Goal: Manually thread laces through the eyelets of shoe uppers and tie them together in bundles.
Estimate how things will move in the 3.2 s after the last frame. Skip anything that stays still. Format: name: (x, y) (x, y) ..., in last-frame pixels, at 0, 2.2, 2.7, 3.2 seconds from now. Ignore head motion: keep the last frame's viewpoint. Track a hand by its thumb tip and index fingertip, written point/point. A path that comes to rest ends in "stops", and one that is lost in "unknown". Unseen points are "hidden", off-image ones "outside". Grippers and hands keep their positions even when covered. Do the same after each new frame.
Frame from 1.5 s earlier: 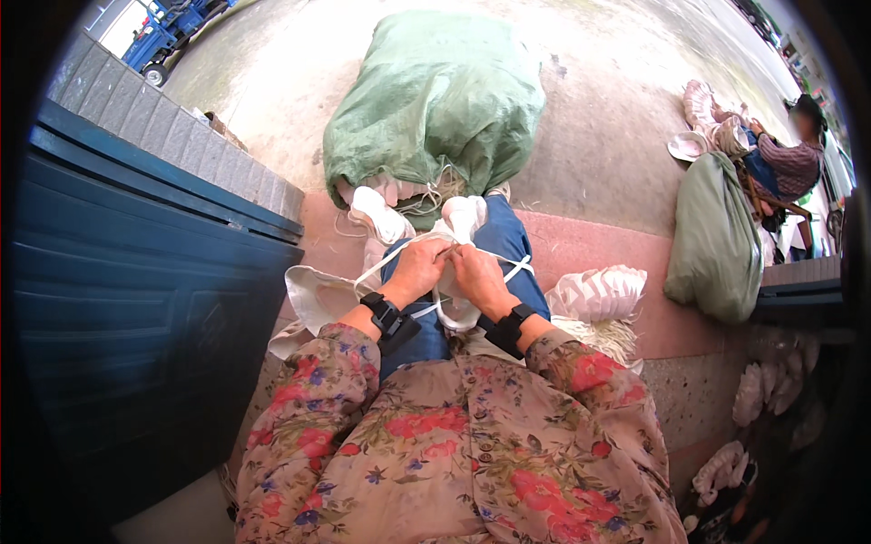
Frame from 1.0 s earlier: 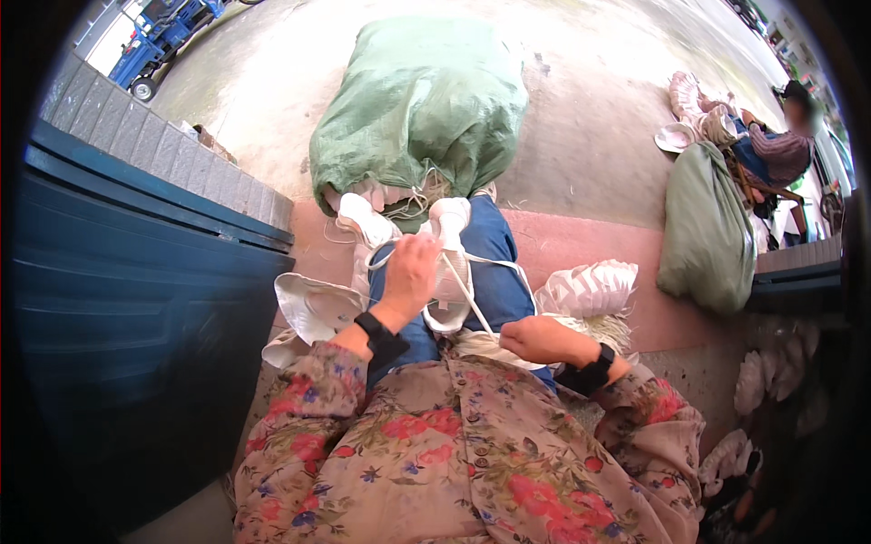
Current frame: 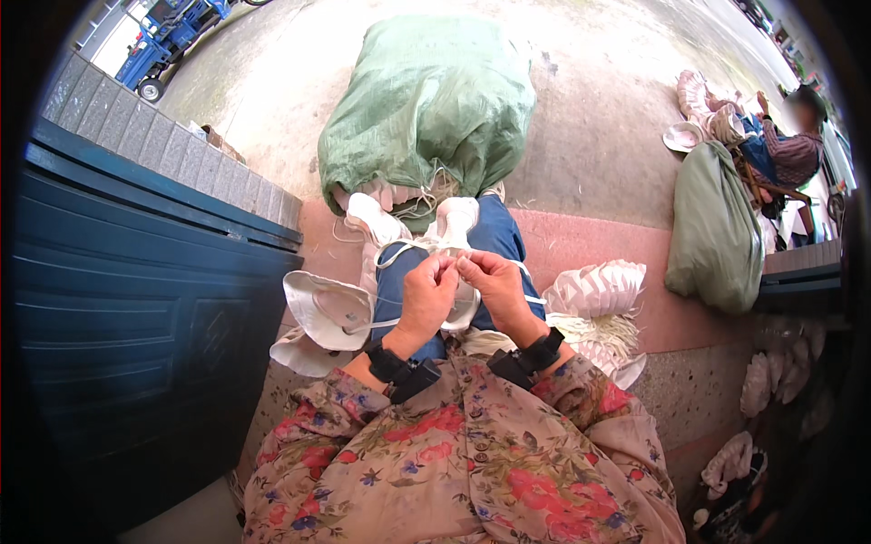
flat white shoelace: (452, 252) (636, 234) (641, 227) (647, 237)
left hand: (456, 265)/(456, 263) (472, 232)/(463, 226) (464, 256)/(463, 252) (462, 251)/(464, 246)

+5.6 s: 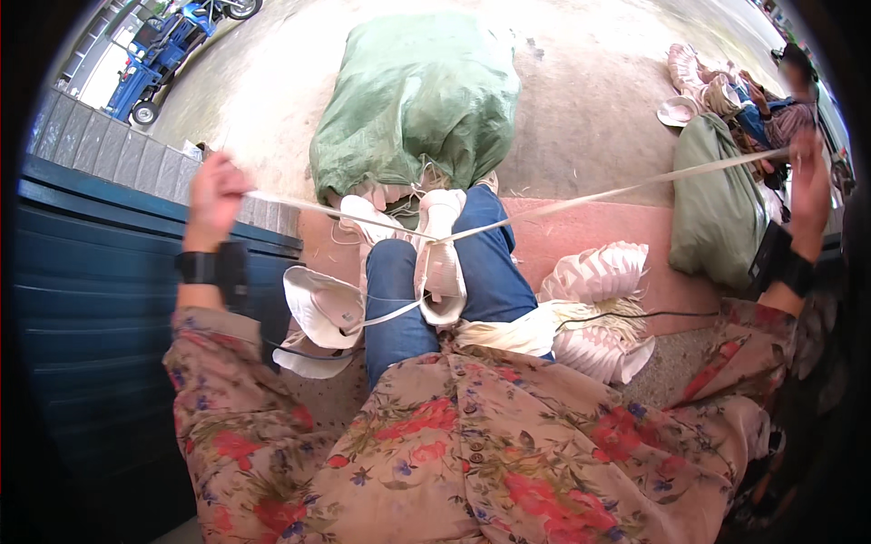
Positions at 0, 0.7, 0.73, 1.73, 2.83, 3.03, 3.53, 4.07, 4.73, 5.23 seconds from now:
flat white shoelace: (446, 238) (438, 249) (438, 249) (410, 254) (422, 253) (423, 254) (420, 258) (541, 238) (470, 256) (425, 240)
left hand: (225, 149)/(217, 170) (414, 260)/(406, 254) (414, 261)/(406, 254) (296, 233)/(301, 239) (433, 281)/(431, 280) (433, 282)/(431, 283) (430, 282)/(428, 279) (430, 280)/(428, 277) (413, 264)/(417, 268) (411, 260)/(411, 264)
right hand: (818, 143)/(809, 128) (472, 244)/(474, 246) (474, 244)/(475, 246) (464, 249)/(457, 251) (454, 259)/(462, 256) (461, 256)/(465, 255) (461, 265)/(458, 263) (789, 184)/(781, 181) (657, 188)/(651, 180) (459, 230)/(462, 220)

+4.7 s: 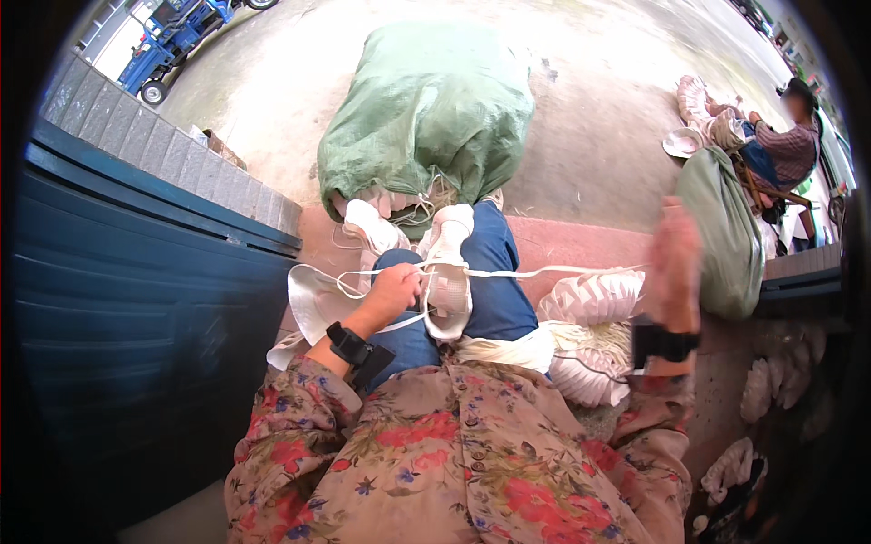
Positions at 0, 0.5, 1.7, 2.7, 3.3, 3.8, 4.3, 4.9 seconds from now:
flat white shoelace: (483, 273) (436, 252) (478, 273) (429, 257) (433, 255) (450, 266) (594, 237) (604, 209)
left hand: (422, 275)/(426, 279) (420, 271)/(418, 274) (466, 264)/(456, 265) (423, 265)/(420, 269) (433, 258)/(425, 264) (432, 260)/(437, 245) (434, 260)/(432, 256) (438, 223)/(438, 223)
right hand: (668, 223)/(663, 215) (471, 246)/(474, 236) (461, 295)/(475, 285) (445, 283)/(436, 277) (443, 276)/(433, 266) (461, 296)/(465, 296) (816, 221)/(818, 220) (828, 156)/(817, 136)

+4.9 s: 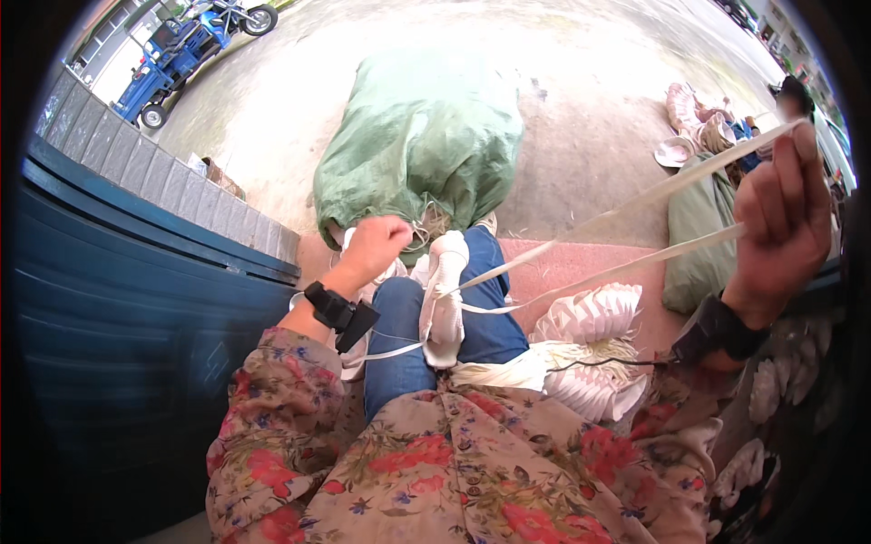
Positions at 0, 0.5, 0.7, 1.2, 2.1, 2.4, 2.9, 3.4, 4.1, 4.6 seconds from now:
flat white shoelace: (572, 234) (540, 211) (581, 246) (586, 248) (557, 239) (579, 228) (575, 242) (563, 239) (439, 294) (447, 290)
left hand: (426, 251)/(427, 251) (443, 286)/(444, 279) (439, 300)/(443, 293) (456, 277)/(460, 269) (444, 280)/(450, 270) (449, 279)/(454, 263) (488, 324)/(499, 307) (508, 320)/(521, 310) (336, 283)/(340, 278) (437, 321)/(447, 303)
right hand: (807, 151)/(793, 131) (715, 173)/(686, 163) (816, 179)/(801, 136) (841, 181)/(833, 166) (785, 166)/(762, 138) (834, 173)/(818, 133) unknown

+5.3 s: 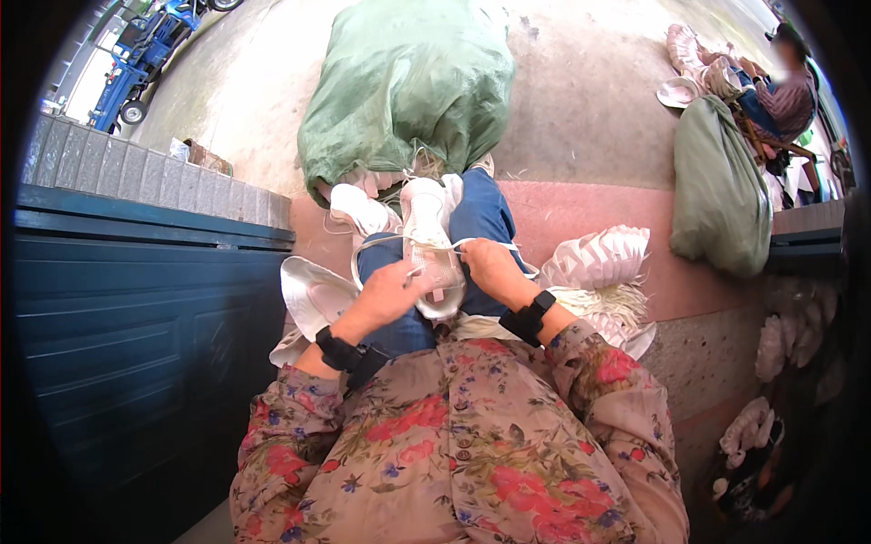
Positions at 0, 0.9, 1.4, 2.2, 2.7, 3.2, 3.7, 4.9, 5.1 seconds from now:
flat white shoelace: (438, 248) (433, 244) (434, 240) (437, 243) (450, 231) (451, 221) (454, 230) (463, 258) (434, 246)
left hand: (425, 281)/(420, 274) (401, 256)/(401, 257) (413, 254)/(405, 256) (415, 267)/(414, 251) (439, 238)/(435, 233) (445, 226)/(447, 221) (444, 235)/(446, 233) (408, 236)/(413, 227) (407, 247)/(411, 238)
right hand: (467, 256)/(468, 258) (455, 253)/(461, 255) (459, 252)/(466, 256) (466, 260)/(460, 256) (466, 252)/(464, 250) (461, 258)/(460, 253) (459, 258)/(451, 252) (607, 190)/(592, 187) (452, 260)/(447, 261)

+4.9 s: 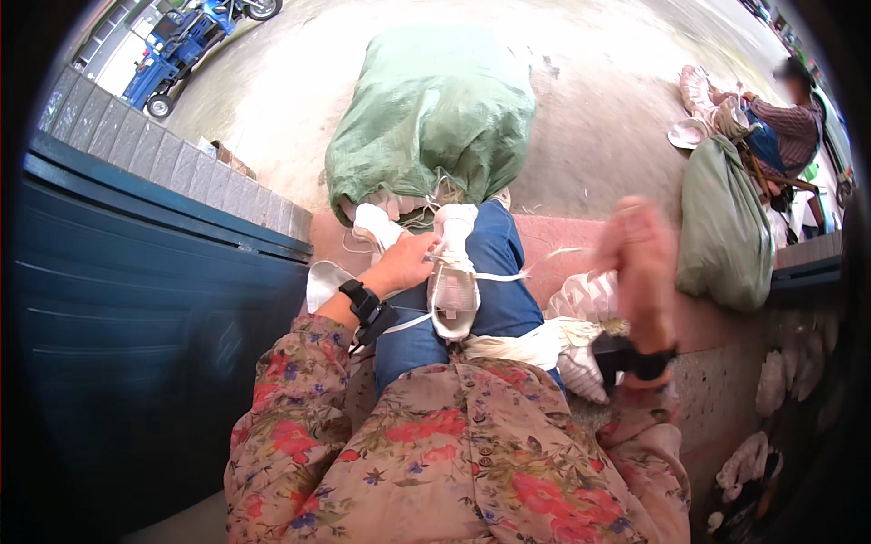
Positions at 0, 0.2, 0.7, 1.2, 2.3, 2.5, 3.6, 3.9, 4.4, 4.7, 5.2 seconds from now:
flat white shoelace: (483, 276) (455, 266) (443, 271) (436, 271) (410, 257) (402, 268) (442, 269) stops
left hand: (431, 255)/(436, 247) (429, 266)/(433, 258) (404, 280)/(403, 279) (402, 261)/(410, 256) (267, 160)/(278, 162) (228, 198)/(232, 195) (435, 283)/(440, 279) (439, 286)/(447, 280) (436, 285)/(446, 281) (434, 285)/(440, 280) (442, 287)/(448, 281)
right hand: (616, 215)/(604, 213) (473, 278)/(467, 279) (447, 285)/(441, 279) (486, 278)/(488, 286) (508, 285)/(504, 263) (465, 293)/(459, 285) (454, 279)/(454, 287) (459, 282)/(458, 278) (458, 276)/(455, 264) (454, 276)/(453, 266) (452, 284)/(454, 274)

